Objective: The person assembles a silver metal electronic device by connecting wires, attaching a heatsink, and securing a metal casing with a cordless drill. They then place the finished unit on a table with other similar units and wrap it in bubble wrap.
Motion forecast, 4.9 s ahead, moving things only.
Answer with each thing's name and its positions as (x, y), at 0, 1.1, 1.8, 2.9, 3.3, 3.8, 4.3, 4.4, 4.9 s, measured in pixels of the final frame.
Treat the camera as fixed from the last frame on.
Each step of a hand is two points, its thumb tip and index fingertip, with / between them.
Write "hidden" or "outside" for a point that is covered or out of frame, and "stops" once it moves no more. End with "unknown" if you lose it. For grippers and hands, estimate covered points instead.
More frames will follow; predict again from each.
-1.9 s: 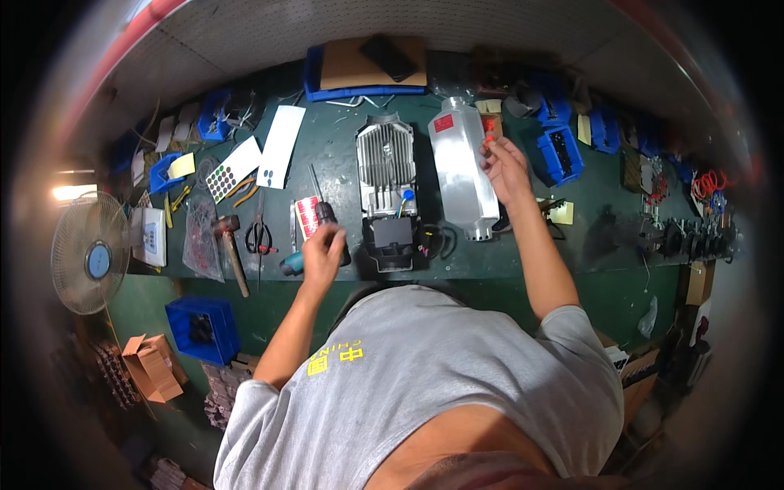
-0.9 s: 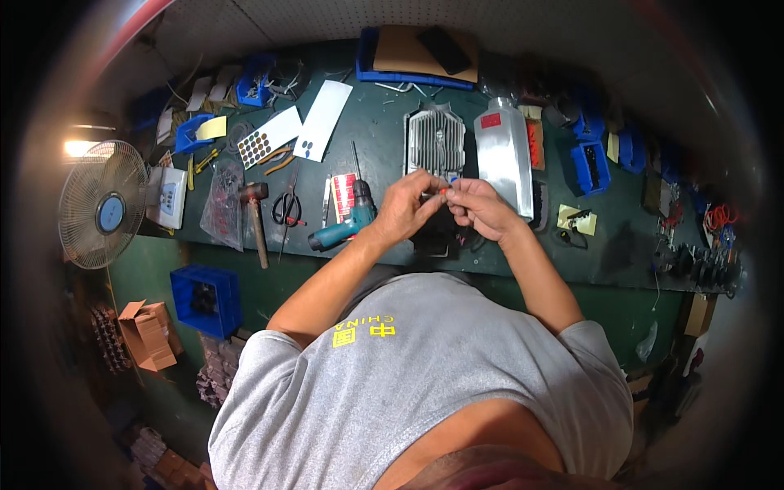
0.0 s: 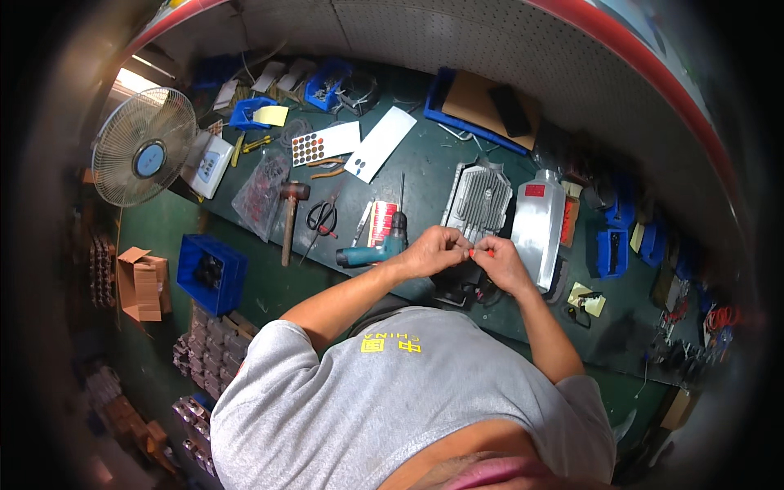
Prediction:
small orange rubber cap: (472, 252) (470, 227) (465, 196) (462, 173) stops
small orange rubber cap: (491, 254) hidden (488, 194) (495, 199) hidden hidden hidden hidden (514, 201)
left hand: (468, 254)/(467, 256) (469, 232)/(473, 225) (464, 193)/(460, 198) (465, 177)/(458, 172) (481, 222)/(481, 213) (480, 243)/(481, 234) (486, 237)/(480, 237) (489, 238)/(483, 239) (501, 199)/(500, 205)
right hand: (473, 252)/(476, 257) (477, 228)/(478, 235) (469, 193)/(470, 198) (511, 184)/(490, 184) (492, 210)/(482, 204) (488, 236)/(483, 236) (492, 230)/(492, 235) (497, 232)/(496, 234) (509, 200)/(512, 197)

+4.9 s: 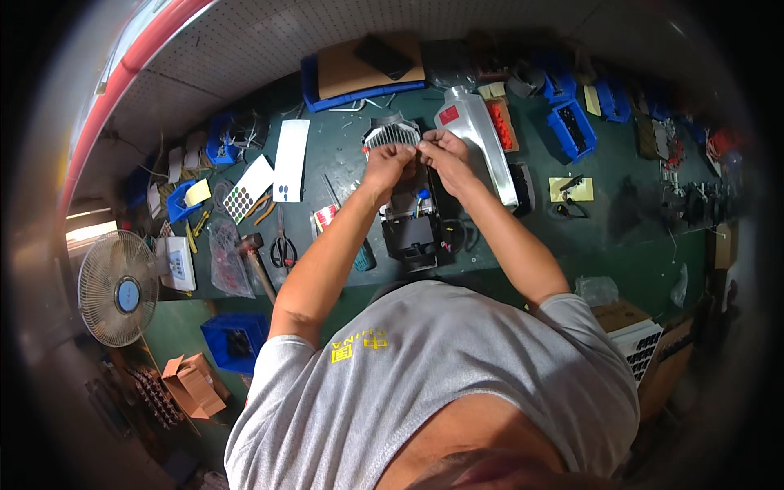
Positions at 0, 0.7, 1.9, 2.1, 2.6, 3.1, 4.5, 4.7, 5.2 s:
silver metal cover with red label: (479, 145) (479, 145) (476, 157) (480, 159) (492, 159) (399, 183) (408, 192) (410, 192) (405, 188)
left hand: (413, 148)/(416, 155) (398, 160)/(404, 158) (459, 79)/(448, 88) (456, 82)/(446, 88) (461, 51)/(451, 44) (375, 58)/(368, 61) (386, 99)/(383, 105) (391, 107)/(393, 107) (343, 231)/(336, 210)
right hand: (422, 144)/(424, 139) (417, 136)/(421, 137) (490, 232)/(492, 229) (492, 230)/(492, 229) (509, 244)/(504, 238) (429, 261)/(419, 263) (416, 264)/(409, 268) (417, 263)/(411, 269) (445, 269)/(442, 268)

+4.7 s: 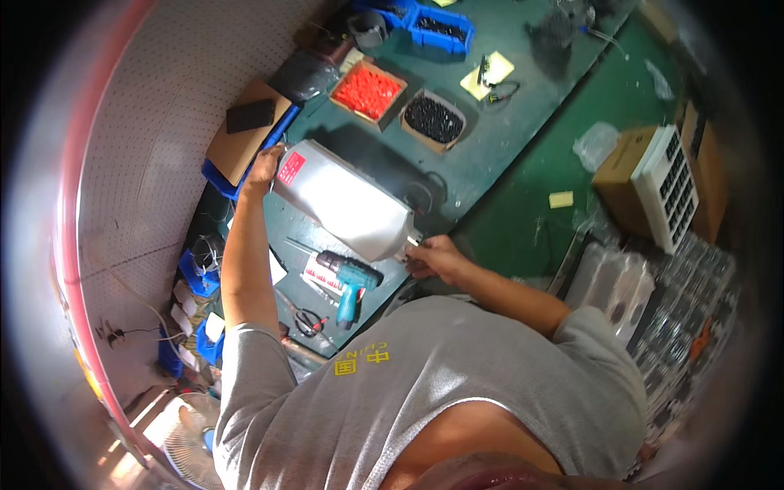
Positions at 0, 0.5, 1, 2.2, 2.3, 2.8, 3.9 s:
silver metal cover with red label: (343, 200) (333, 201) (333, 201) (333, 201) (333, 201) (333, 201) (338, 216)
teal cordless drill: (350, 282) (350, 282) (349, 274) (339, 272) (334, 272) (290, 268) (231, 150)
left hand: (279, 151)/(283, 149) (332, 273)/(312, 262) (361, 294)/(338, 281) (369, 270)/(360, 267) (365, 271)/(357, 267) (322, 272)/(323, 268) (247, 179)/(239, 165)
right hand: (406, 248)/(407, 256) (433, 233)/(433, 234) (438, 131)/(432, 120) (359, 126)/(360, 131) (357, 127)/(359, 132) (350, 129)/(341, 138) (315, 146)/(298, 147)

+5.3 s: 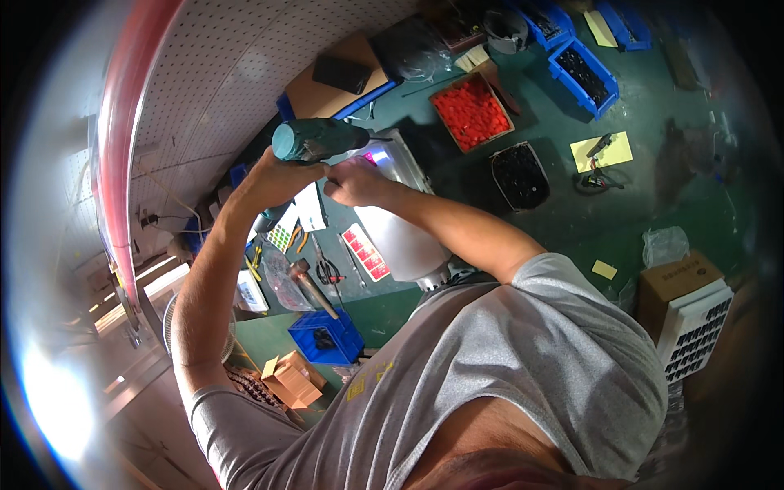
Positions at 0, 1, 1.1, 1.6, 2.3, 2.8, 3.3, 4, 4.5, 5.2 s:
teal cordless drill: (316, 140) (337, 261) (350, 276) (360, 315) (349, 354) (346, 342) (350, 333) (354, 302) (361, 292) (333, 345)
small black screw: hidden hidden hidden hidden (421, 303) (401, 276) (403, 269) hidden hidden hidden
left hand: (325, 168)/(322, 153) (362, 274)/(354, 259) (377, 286)/(369, 272) (383, 325)/(378, 312) (366, 367)/(364, 354) (363, 351)/(360, 341) (366, 341)/(363, 332) (352, 323)/(352, 305) (356, 315)/(356, 297) (347, 365)/(341, 343)
right hand: (328, 187)/(337, 188) (514, 185)/(511, 176) (519, 183)/(515, 176) (503, 192)/(503, 180) (429, 303)/(426, 301) (405, 279)/(402, 276) (404, 276)/(402, 270) (432, 261)/(441, 253) (434, 262)/(441, 258) (515, 201)/(514, 193)

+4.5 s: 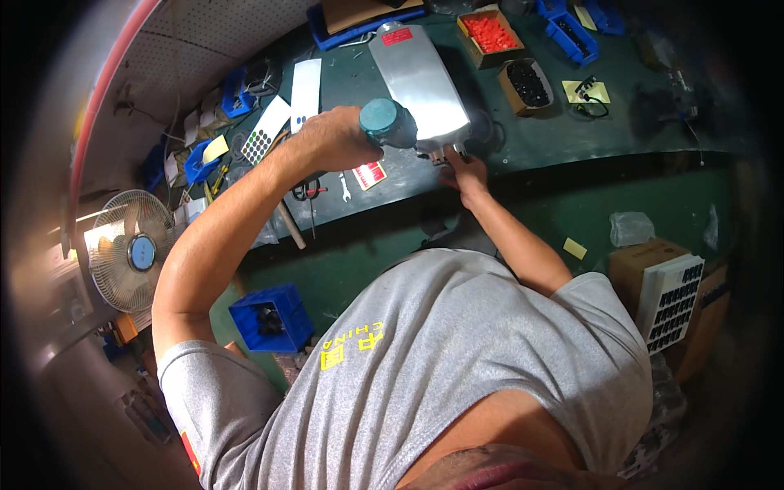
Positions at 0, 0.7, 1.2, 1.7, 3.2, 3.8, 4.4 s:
teal cordless drill: (387, 124) (355, 151) (408, 167) (406, 184) (446, 192) (467, 148) (470, 131)
small black screw: hidden hidden hidden (488, 121) (462, 143) hidden hidden
left hand: (372, 155)/(375, 137) (368, 184)/(365, 154) (437, 189)/(421, 170) (435, 199)/(429, 193) (440, 207)/(429, 183) (448, 162)/(439, 142) (461, 142)/(447, 132)
right hand: (446, 149)/(448, 157) (523, 106)/(521, 101) (515, 92)/(517, 89) (494, 117)/(492, 116) (470, 139)/(466, 138) (467, 145)/(460, 141) (491, 116)/(486, 113)

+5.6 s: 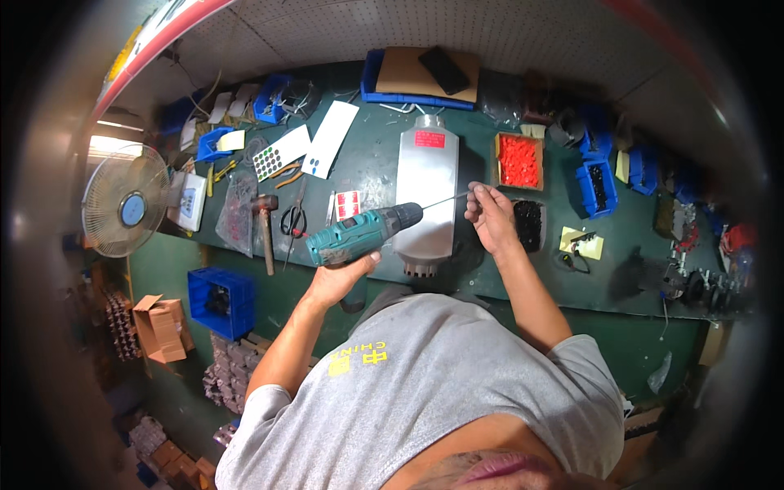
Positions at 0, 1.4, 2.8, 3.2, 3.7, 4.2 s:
silver metal cover with red label: (426, 194) (435, 199) (441, 199) (445, 197) (438, 191) (431, 204)
teal cordless drill: (359, 236) (310, 136) (354, 129) (349, 222) (338, 227) (338, 227)
left hand: (376, 257)/(373, 253) (318, 152)/(322, 144) (343, 150)/(339, 130) (342, 234)/(340, 221) (388, 250)/(404, 255) (374, 256)/(392, 255)
right hand: (480, 187)/(472, 187) (439, 125)/(438, 118) (442, 118)/(441, 116) (436, 112)/(444, 117) (430, 102)/(433, 105) (447, 112)/(451, 118)

